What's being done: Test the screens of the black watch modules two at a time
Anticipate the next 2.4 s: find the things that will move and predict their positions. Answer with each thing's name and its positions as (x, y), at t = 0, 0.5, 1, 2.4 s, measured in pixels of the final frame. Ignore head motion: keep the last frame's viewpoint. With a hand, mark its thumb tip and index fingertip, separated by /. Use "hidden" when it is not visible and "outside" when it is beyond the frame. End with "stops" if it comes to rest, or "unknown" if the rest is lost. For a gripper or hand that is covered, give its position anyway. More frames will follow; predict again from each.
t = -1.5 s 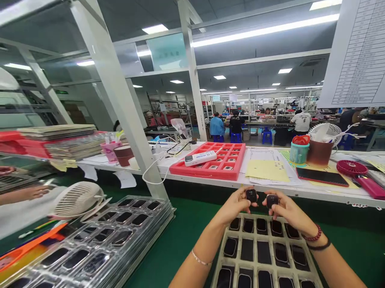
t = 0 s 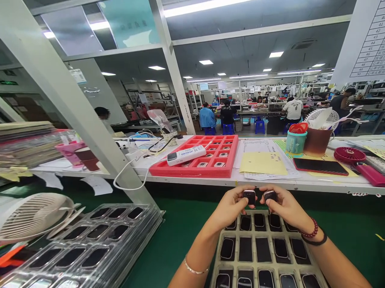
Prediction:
right hand: (265, 201)/(259, 191) (265, 205)/(258, 189) (265, 202)/(259, 192) (268, 209)/(259, 194)

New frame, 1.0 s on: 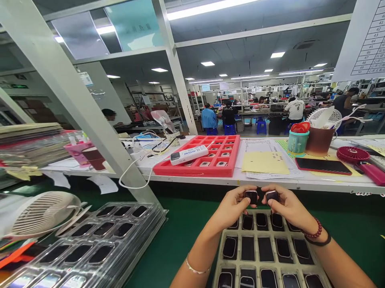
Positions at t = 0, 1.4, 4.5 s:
black watch module: (272, 197) (271, 199) (307, 253)
right hand: (267, 200)/(261, 191) (270, 208)/(261, 193) (319, 238)/(284, 222)

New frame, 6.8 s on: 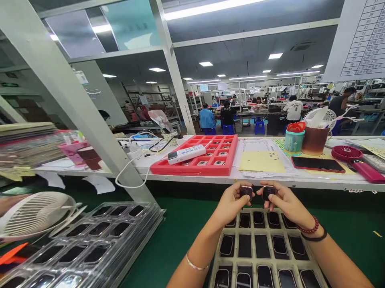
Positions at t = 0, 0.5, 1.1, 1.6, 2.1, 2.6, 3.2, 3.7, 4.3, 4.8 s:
black watch module: (246, 192) (244, 191) (250, 194) (250, 195) (251, 195) (249, 191) (247, 196) (250, 246) (248, 246) (246, 246)
black watch module: (269, 193) (267, 194) (269, 194) (269, 196) (268, 196) (265, 190) (266, 198) (263, 244) stops
black watch module: (279, 244) (279, 244) (279, 244) (279, 244) (279, 244) (279, 244) (279, 244) (279, 244) (283, 240) (255, 201)
black watch module: (297, 246) (297, 246) (297, 246) (297, 246) (297, 246) (297, 246) (297, 246) (297, 246) (301, 247) (276, 199)
left hand: (255, 197)/(252, 186) (252, 197)/(251, 184) (248, 196)/(252, 179) (248, 197)/(252, 182) (249, 198)/(252, 185) (253, 199)/(253, 184) (252, 198)/(253, 192) (252, 239)/(253, 238) (283, 246)/(284, 238) (259, 196)/(260, 193)
right hand: (266, 195)/(260, 184) (265, 199)/(258, 185) (275, 197)/(264, 184) (274, 200)/(263, 187) (273, 202)/(262, 188) (267, 195)/(260, 181) (264, 199)/(258, 194) (282, 230)/(278, 231) (303, 249)/(301, 242) (273, 192)/(268, 193)

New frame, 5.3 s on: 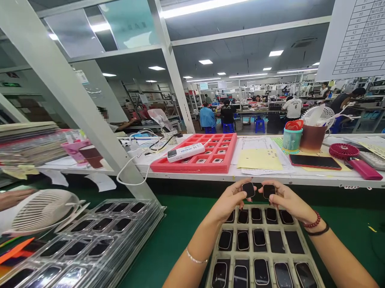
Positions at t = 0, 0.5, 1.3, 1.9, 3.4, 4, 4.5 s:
black watch module: (248, 190) (253, 198) (250, 198) stops
black watch module: (269, 191) (267, 196) (271, 192) (270, 195) (270, 201) stops
left hand: (251, 193)/(252, 180) (254, 199)/(258, 186) (249, 195)/(255, 183) (254, 200)/(255, 188) (256, 201)/(257, 195) (253, 203)/(255, 191) (254, 202)/(257, 192)
right hand: (268, 194)/(262, 184) (273, 199)/(263, 187) (274, 193)/(265, 184) (268, 197)/(263, 188) (266, 201)/(261, 197) (268, 201)/(261, 187) (267, 203)/(260, 191)

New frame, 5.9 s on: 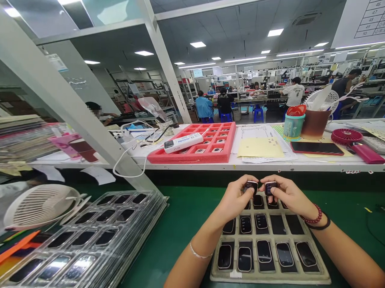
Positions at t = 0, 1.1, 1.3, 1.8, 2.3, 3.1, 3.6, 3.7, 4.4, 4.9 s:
left hand: (254, 188)/(258, 182) (254, 192)/(258, 180) (254, 190)/(258, 178) (256, 192)/(258, 178) (254, 191)/(256, 175) (248, 192)/(255, 174) (252, 193)/(255, 173) (254, 192)/(255, 174) (256, 188)/(255, 173) (259, 187)/(257, 183)
right hand: (269, 189)/(261, 182) (270, 190)/(262, 178) (270, 188)/(262, 175) (271, 188)/(262, 177) (271, 189)/(263, 175) (272, 190)/(264, 174) (273, 193)/(263, 176) (272, 193)/(263, 176) (270, 194)/(262, 181) (271, 190)/(262, 184)

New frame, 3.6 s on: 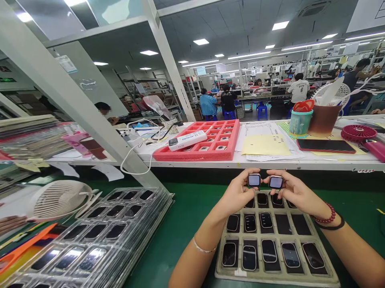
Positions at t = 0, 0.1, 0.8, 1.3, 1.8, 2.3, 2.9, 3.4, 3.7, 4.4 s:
black watch module: (276, 182) (276, 183) (277, 187) (279, 189) (288, 188) (283, 186) (279, 183) (278, 185) (279, 188) (277, 186)
left hand: (257, 192)/(261, 172) (260, 191)/(260, 172) (261, 187)/(260, 171) (264, 186)/(262, 182) (257, 178)/(262, 177) (258, 186)/(261, 175) (260, 187)/(259, 175) (260, 186)/(261, 173) (260, 184)/(262, 172) (256, 184)/(258, 172)
right hand: (279, 192)/(268, 175) (278, 192)/(268, 175) (276, 193)/(267, 179) (277, 189)/(267, 183) (279, 187)/(275, 188) (277, 190)/(273, 182) (277, 190)/(272, 178) (279, 193)/(269, 181) (276, 192)/(268, 184) (278, 197)/(266, 180)

